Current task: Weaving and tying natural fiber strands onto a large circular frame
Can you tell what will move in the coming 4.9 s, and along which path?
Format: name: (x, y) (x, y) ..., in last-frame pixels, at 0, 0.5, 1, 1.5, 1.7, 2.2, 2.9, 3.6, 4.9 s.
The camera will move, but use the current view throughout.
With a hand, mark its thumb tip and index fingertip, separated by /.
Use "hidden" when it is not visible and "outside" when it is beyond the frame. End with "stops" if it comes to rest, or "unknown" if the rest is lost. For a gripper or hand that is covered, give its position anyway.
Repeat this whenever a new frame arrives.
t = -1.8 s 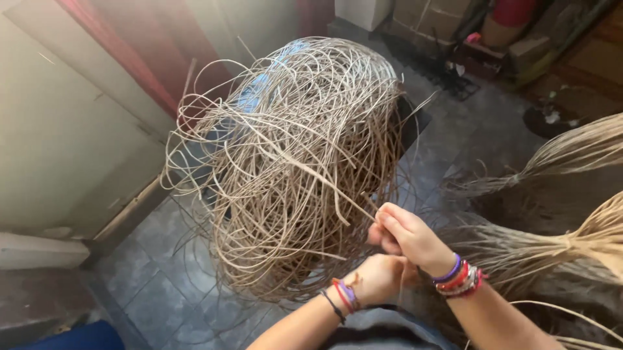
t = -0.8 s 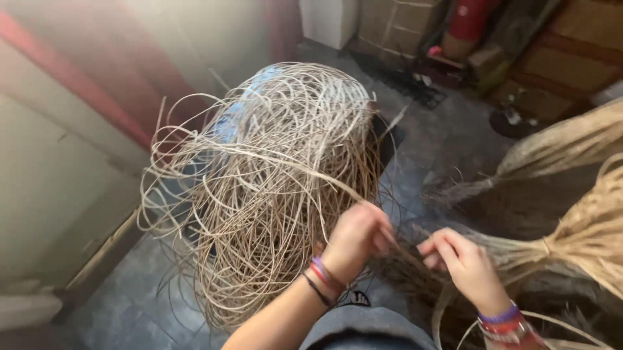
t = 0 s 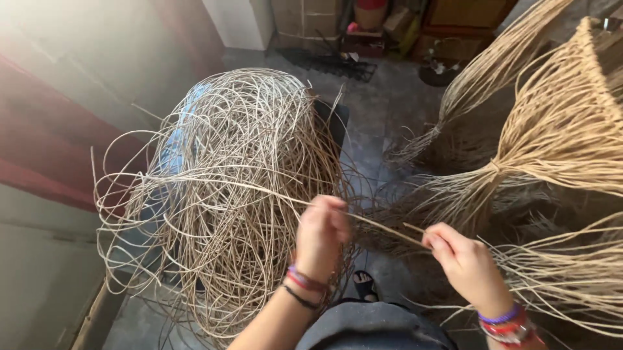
long tan fiber strand: (385, 228) (414, 265) (496, 342) outside outside outside outside outside outside
left hand: (339, 209)/(353, 210) (373, 235)/(382, 243) (477, 310)/(487, 325) outside outside outside outside outside outside
right hand: (430, 236)/(423, 243) (460, 287)/(453, 300) outside outside outside outside outside outside outside

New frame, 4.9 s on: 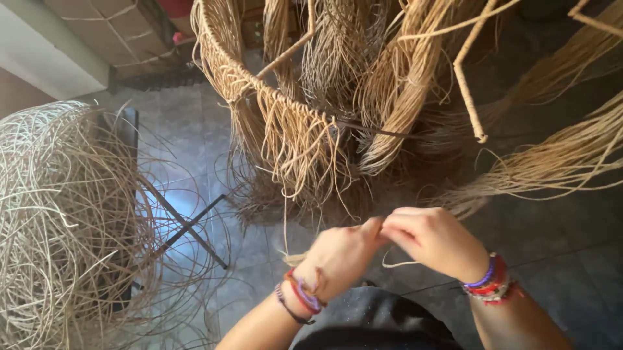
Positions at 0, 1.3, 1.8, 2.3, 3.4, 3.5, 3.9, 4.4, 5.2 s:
long tan fiber strand: (382, 231) (347, 208) (364, 199) (367, 201) (359, 126) (364, 135) (408, 164) (415, 150) (382, 154)
left hand: (379, 244)/(375, 219) (312, 216)/(302, 217) (345, 212)/(339, 214) (338, 203)/(332, 205) (382, 157)/(376, 129) (385, 158)/(377, 153) (409, 197)/(404, 196) (411, 151)/(408, 145) (393, 194)/(400, 187)
right hand: (390, 232)/(388, 236) (395, 204)/(397, 214) (387, 201)/(386, 207) (399, 209)/(401, 214) (394, 134)/(391, 125) (397, 142)/(403, 119) (410, 191)/(398, 174) (426, 167)/(419, 160) (406, 174)/(405, 170)

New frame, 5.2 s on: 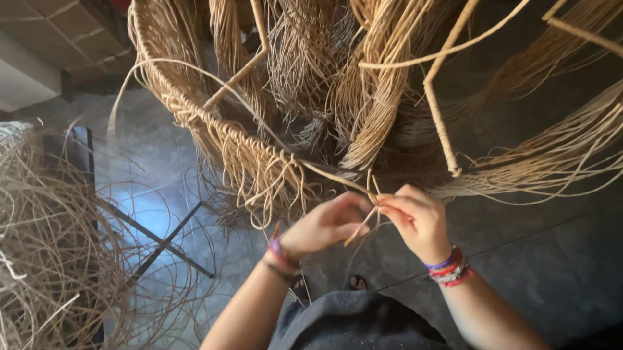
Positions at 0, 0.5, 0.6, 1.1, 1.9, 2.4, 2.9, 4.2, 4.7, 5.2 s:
long tan fiber strand: (350, 185) (369, 201) (370, 208) (365, 212) (360, 211) (355, 208) (345, 207) (288, 194) (316, 183) (327, 200)
left hand: (365, 229)/(372, 219) (377, 230)/(375, 241) (375, 253)/(372, 255) (370, 240)/(369, 253) (373, 227)/(374, 239) (351, 234)/(344, 243) (345, 220)/(342, 228) (279, 113)/(291, 146) (299, 191)/(316, 207) (311, 219)/(311, 242)
right hand: (378, 207)/(376, 202) (382, 202)/(378, 195) (382, 203)/(378, 195) (375, 208)/(371, 200) (370, 210)/(366, 202) (363, 206)/(359, 197) (355, 202)/(354, 194) (356, 205)/(343, 185) (346, 217)/(340, 208) (355, 183)/(361, 176)

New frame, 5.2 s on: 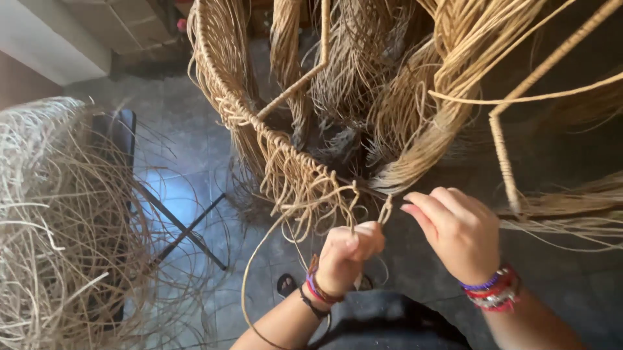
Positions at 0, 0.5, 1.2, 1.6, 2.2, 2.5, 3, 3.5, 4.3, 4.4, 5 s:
long tan fiber strand: (375, 222) (314, 218) hidden hidden hidden hidden hidden hidden hidden hidden hidden
long tan fiber strand: hidden hidden hidden hidden hidden (14, 211) outside outside (14, 236) (7, 234) (19, 208)
left hand: (358, 240)/(351, 262) (350, 204)/(347, 209) (224, 246)/(233, 241) (38, 312)/(48, 303) outside outside outside outside outside/(5, 241) (44, 228)/(49, 230) outside/(9, 211)
right hand: (404, 207)/(410, 199) (403, 197)/(409, 193) (261, 277)/(239, 259) (97, 320)/(65, 306) (3, 249)/outside (46, 219)/(31, 212) (25, 214)/(19, 223) outside/(13, 225) (85, 206)/(99, 217) (83, 201)/(90, 207) (88, 181)/(103, 190)

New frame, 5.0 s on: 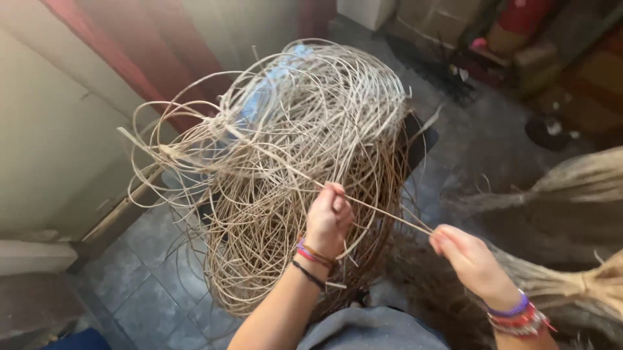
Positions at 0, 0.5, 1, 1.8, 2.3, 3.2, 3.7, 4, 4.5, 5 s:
long tan fiber strand: (370, 206) (379, 206) (384, 212) (418, 229) (433, 219) (462, 245) (400, 275) (436, 298) (466, 325) outside
left hand: (338, 188)/(351, 190) (343, 189)/(355, 191) (350, 192)/(362, 195) (385, 202)/(398, 198) (377, 194)/(399, 192) (412, 236)/(434, 246) (446, 312)/(448, 317) (408, 266)/(422, 264) (440, 298)/(440, 315) outside
right hand: (436, 234)/(439, 253) (443, 225)/(448, 243) (442, 228)/(449, 249) (465, 261)/(460, 278) (471, 269)/(464, 282) (483, 287)/(473, 285) (418, 282)/(411, 283) (478, 324)/(466, 331) outside outside

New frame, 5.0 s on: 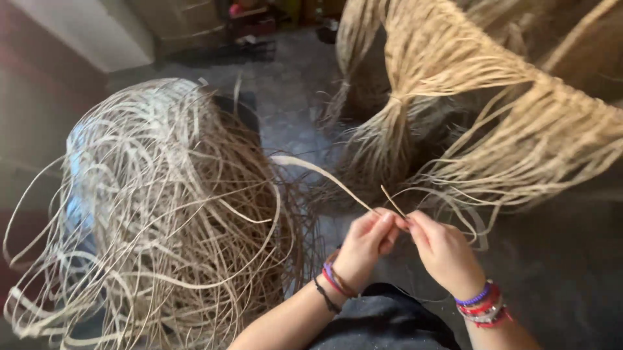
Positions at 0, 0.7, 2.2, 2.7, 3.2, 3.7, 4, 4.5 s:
long tan fiber strand: (394, 220) (493, 264) outside outside outside outside (621, 224) outside
left hand: (383, 210)/(397, 221) (489, 240)/(507, 248) (566, 265)/(556, 265) (582, 255)/(565, 258) (602, 243)/(582, 238) outside/(605, 236) outside/(605, 203) (593, 218)/(581, 217)
right hand: (416, 226)/(412, 231) (504, 284)/(500, 301) outside outside outside outside outside outside

